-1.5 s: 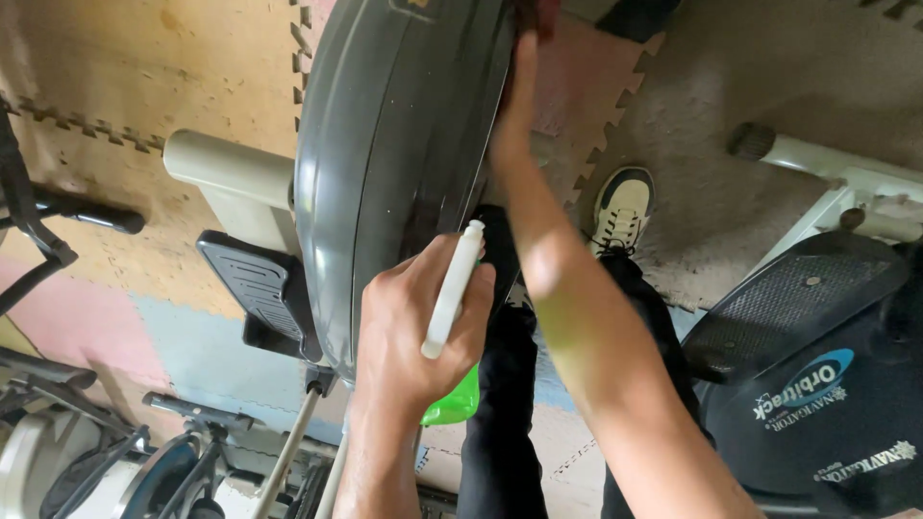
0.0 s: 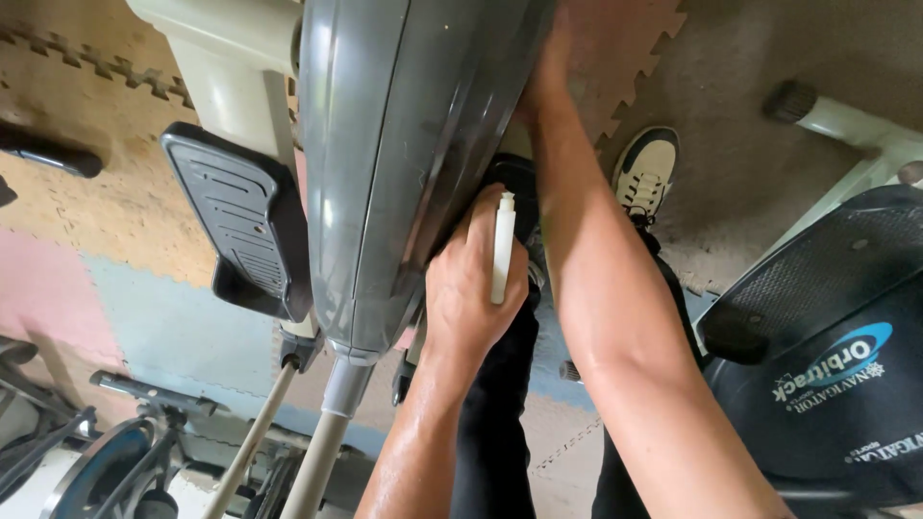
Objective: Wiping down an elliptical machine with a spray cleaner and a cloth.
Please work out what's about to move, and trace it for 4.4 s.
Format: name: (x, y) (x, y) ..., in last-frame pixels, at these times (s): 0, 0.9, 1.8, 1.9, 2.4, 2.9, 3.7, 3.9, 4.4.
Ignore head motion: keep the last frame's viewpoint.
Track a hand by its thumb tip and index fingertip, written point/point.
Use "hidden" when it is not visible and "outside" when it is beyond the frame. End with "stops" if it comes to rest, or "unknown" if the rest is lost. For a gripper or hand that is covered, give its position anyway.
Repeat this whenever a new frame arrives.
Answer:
green spray bottle with white trigger: (499, 267) (434, 295) (598, 118) (596, 116) (573, 101) (612, 80) (622, 64) stops
red and blue cleaning cloth: hidden (472, 150) hidden hidden hidden outside outside outside hidden
left hand: (512, 248)/(496, 185) (449, 274)/(443, 213) (605, 87)/(602, 41) (603, 92)/(599, 42) (589, 80)/(570, 29) (625, 58)/(609, 16) (634, 52)/outside (636, 49)/outside (637, 50)/outside
right hand: (563, 1)/outside (473, 202)/(496, 124) outside outside outside outside outside outside outside

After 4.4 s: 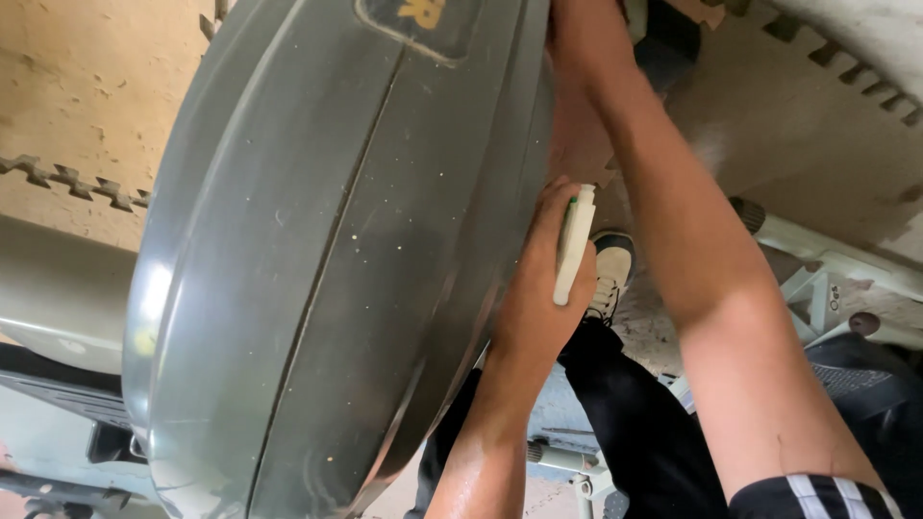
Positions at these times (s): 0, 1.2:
green spray bottle with white trigger: (571, 251) (562, 301)
left hand: (583, 236)/(576, 186) (572, 280)/(557, 230)
right hand: (556, 37)/(545, 3) (630, 114)/(608, 59)

